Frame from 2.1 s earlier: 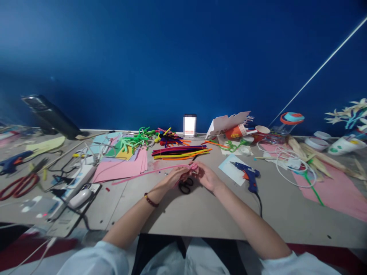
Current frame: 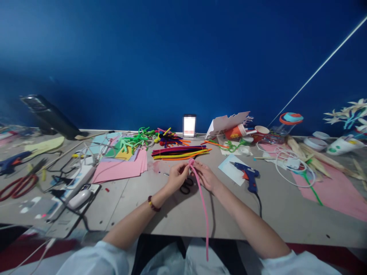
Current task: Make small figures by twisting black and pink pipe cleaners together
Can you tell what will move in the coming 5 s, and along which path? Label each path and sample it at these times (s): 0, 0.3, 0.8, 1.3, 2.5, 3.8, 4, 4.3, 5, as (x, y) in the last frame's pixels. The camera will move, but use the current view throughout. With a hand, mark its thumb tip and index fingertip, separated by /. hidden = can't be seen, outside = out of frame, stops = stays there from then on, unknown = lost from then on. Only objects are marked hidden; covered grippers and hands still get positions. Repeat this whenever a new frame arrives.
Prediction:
pink pipe cleaner figure: (192, 164) (192, 164) (193, 166) (191, 164) (191, 163) (173, 151) (185, 159) (190, 162) (189, 162)
left hand: (191, 165)/(192, 168) (191, 166)/(193, 167) (192, 168)/(194, 169) (189, 166)/(191, 167) (190, 164)/(190, 168) (174, 154)/(171, 155) (187, 162)/(183, 163) (191, 166)/(189, 167) (191, 166)/(189, 168)
right hand: (193, 164)/(191, 163) (194, 164)/(192, 163) (195, 164)/(194, 164) (195, 163)/(193, 163) (195, 162)/(194, 161) (202, 160)/(201, 158) (197, 162)/(194, 160) (194, 164)/(192, 163) (206, 152)/(203, 153)

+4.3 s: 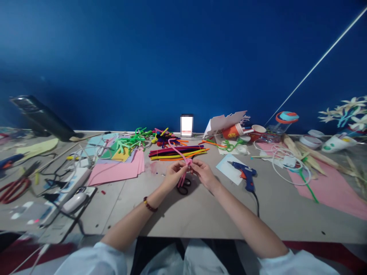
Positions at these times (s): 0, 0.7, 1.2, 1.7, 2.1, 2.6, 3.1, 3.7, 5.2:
blue hot glue gun with orange trigger: (246, 172) (246, 172) (246, 172) (246, 170) (254, 169) (251, 169) stops
right hand: (191, 165)/(189, 164) (203, 153)/(200, 153) (250, 193)/(250, 185) (249, 188)/(252, 181) (261, 185)/(261, 179) (258, 183)/(259, 177) (193, 162)/(192, 160) (195, 164)/(196, 164) (196, 163)/(195, 163)

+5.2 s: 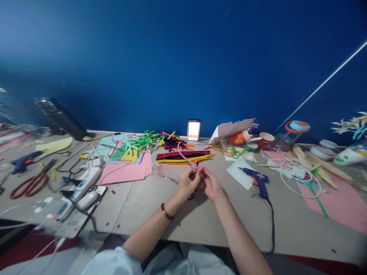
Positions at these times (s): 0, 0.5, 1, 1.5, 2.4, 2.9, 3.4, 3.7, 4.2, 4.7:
left hand: (198, 173)/(198, 176) (198, 173)/(198, 176) (199, 174)/(198, 177) (199, 174)/(198, 178) (200, 172)/(197, 175) (199, 174)/(199, 177) (196, 173)/(196, 174) (196, 173)/(196, 174) (196, 172)/(197, 173) (196, 168)/(194, 170)
right hand: (203, 169)/(202, 168) (203, 169)/(201, 168) (203, 169)/(202, 169) (202, 170)/(201, 171) (201, 172)/(199, 174) (203, 170)/(202, 169) (199, 175)/(198, 169) (198, 175)/(198, 169) (200, 175)/(196, 169) (203, 172)/(203, 164)

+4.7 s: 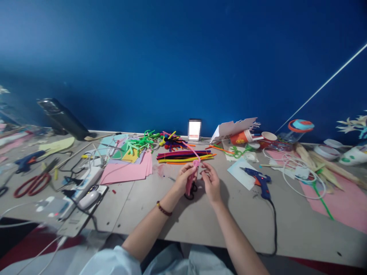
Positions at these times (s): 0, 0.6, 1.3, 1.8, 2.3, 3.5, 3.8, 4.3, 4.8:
pink pipe cleaner figure: (196, 164) (196, 167) (199, 171) (199, 171) (197, 166) (201, 169) stops
left hand: (196, 168)/(195, 169) (194, 169)/(193, 173) (199, 173)/(198, 176) (199, 171)/(196, 175) (196, 169)/(196, 170) (197, 175)/(201, 172) stops

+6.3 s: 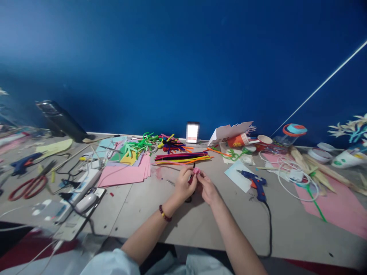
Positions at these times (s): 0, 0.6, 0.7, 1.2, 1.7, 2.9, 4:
right hand: (198, 174)/(196, 171) (202, 172)/(203, 168) (205, 170)/(204, 168) (205, 172)/(202, 172) (204, 172)/(202, 169) (205, 171)/(203, 171) (202, 173)/(200, 172)

